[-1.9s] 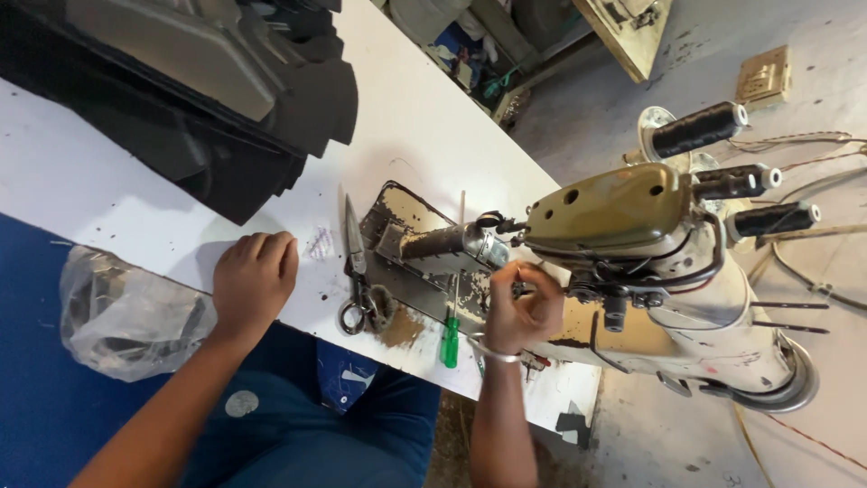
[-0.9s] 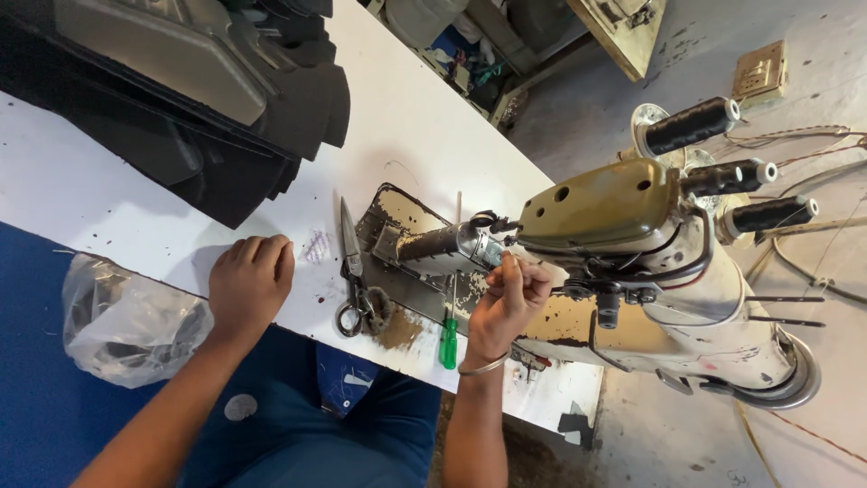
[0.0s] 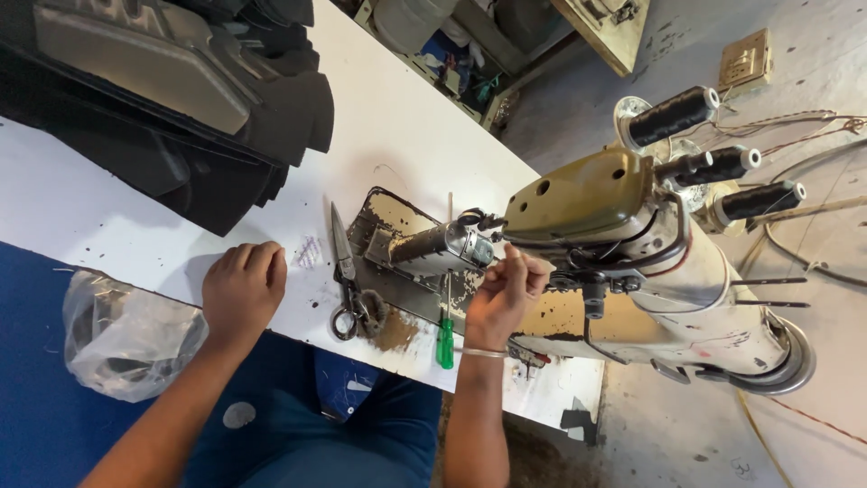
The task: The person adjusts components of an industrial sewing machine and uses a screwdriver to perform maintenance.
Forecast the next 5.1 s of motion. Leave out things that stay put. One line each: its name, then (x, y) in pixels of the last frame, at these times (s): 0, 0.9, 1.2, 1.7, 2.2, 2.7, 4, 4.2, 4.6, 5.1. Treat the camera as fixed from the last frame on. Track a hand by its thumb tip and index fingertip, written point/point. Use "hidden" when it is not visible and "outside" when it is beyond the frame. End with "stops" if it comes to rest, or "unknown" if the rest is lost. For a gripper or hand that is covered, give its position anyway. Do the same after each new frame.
sewing machine needle: hidden (411, 349) (425, 352) (448, 363) (432, 365) (489, 262) hidden hidden hidden hidden
left hand: (279, 252)/(275, 253) (403, 353)/(404, 347) (411, 365)/(413, 362) (429, 385)/(432, 374) (423, 383)/(421, 368) (283, 240)/(278, 229) stops
right hand: (513, 252)/(525, 265) (410, 363)/(415, 354) (435, 359)/(448, 353) (455, 367)/(465, 359) (438, 374)/(452, 352) (504, 266)/(523, 256) (489, 236)/(523, 261) (491, 234)/(521, 262) (489, 237)/(511, 263) (491, 244)/(511, 239)

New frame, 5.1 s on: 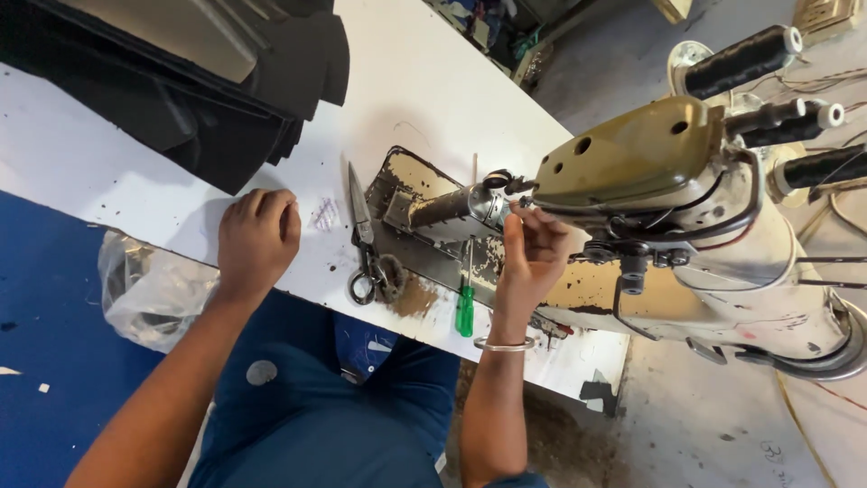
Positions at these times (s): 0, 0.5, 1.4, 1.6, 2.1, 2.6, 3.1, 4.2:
right hand: (514, 218)/(536, 214) (508, 210)/(516, 210) (516, 208)/(517, 212) (517, 223)/(521, 221) (516, 213)/(514, 211) (518, 206)/(518, 205) (516, 205)/(521, 207) (518, 219)/(521, 219)

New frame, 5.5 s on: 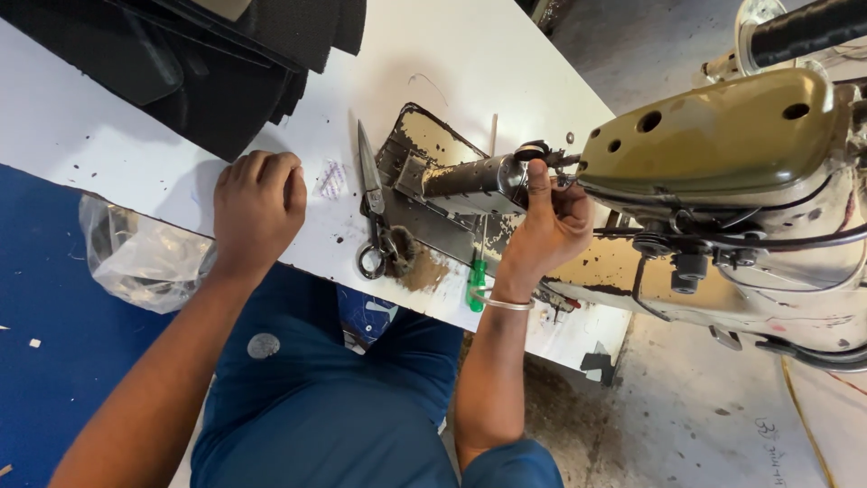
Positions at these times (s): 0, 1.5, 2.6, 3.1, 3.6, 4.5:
left hand: (295, 171)/(293, 168) (290, 170)/(287, 166) (292, 168)/(289, 166) (292, 169)/(291, 166) (290, 169)/(287, 166) (334, 204)/(316, 173)
right hand: (541, 164)/(546, 184) (546, 187)/(547, 183) (543, 184)/(545, 182) (552, 207)/(553, 202) (485, 257)/(496, 251) (474, 320)/(477, 314)

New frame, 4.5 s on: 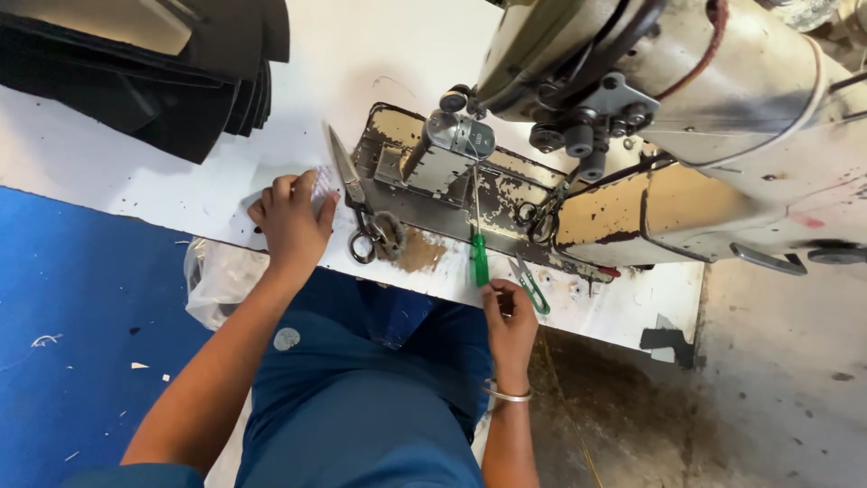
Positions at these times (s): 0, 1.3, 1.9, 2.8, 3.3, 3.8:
green thread snips: (530, 286) (530, 286) (555, 282) (461, 173) (454, 164) (462, 159)
left hand: (336, 198)/(316, 174) (334, 209)/(320, 190) (328, 214)/(314, 201) (474, 150)/(482, 185) stops
right hand: (488, 289)/(493, 284) (504, 287)/(503, 283) (547, 295)/(556, 287) outside outside unknown

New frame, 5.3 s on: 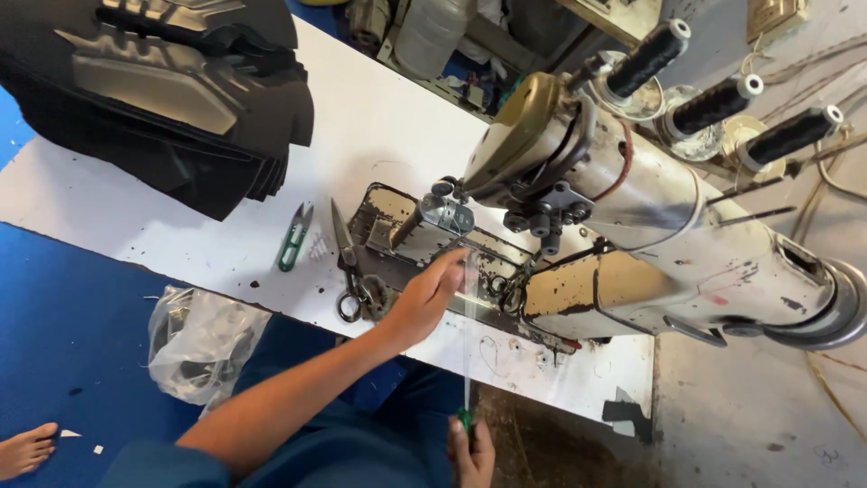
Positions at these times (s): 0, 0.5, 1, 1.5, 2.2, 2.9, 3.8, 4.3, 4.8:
green-handled screwdriver: (467, 366) (490, 346) (487, 336) (487, 330) (506, 325) (498, 322) (491, 319) (499, 331) (504, 339)
left hand: (456, 274)/(463, 252) (469, 234)/(476, 213) (466, 232)/(473, 211) (465, 232)/(471, 214) (468, 227)/(483, 218) (476, 233)/(492, 220) (463, 231)/(468, 225) (428, 185)/(438, 198) (429, 190)/(436, 200)
right hand: (462, 423)/(457, 423) (491, 405)/(490, 399) (495, 401)/(493, 396) (499, 400)/(507, 390) (546, 417)/(540, 419) (525, 411)/(524, 412) (522, 407)/(533, 393) unknown

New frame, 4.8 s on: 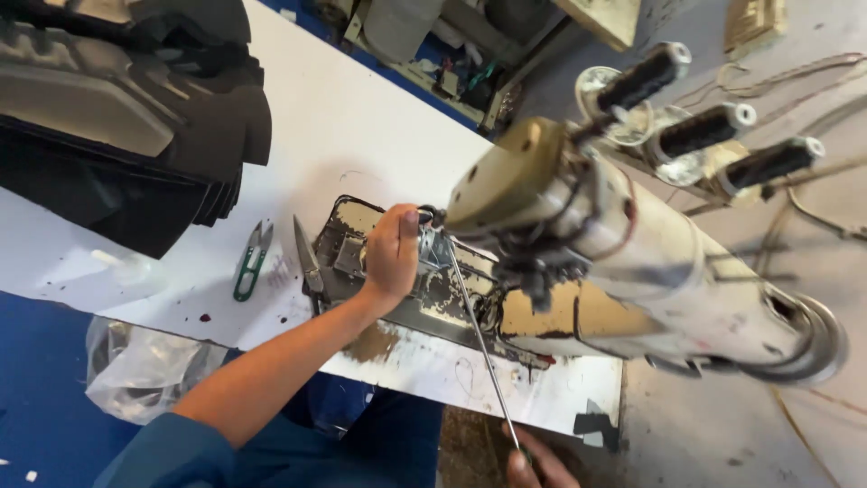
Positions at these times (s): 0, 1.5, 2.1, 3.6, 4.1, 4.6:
green-handled screwdriver: (489, 366) (430, 400) stops
left hand: (410, 212)/(417, 219) (423, 260)/(414, 235) (429, 243)/(423, 231) (427, 255)/(423, 243) (414, 262)/(417, 246) (392, 278)/(384, 256)
right hand: (516, 458)/(513, 437) (411, 286)/(400, 278) (415, 293)/(420, 285) (439, 330)/(450, 320) (445, 332)/(451, 322) (424, 333)/(432, 320)

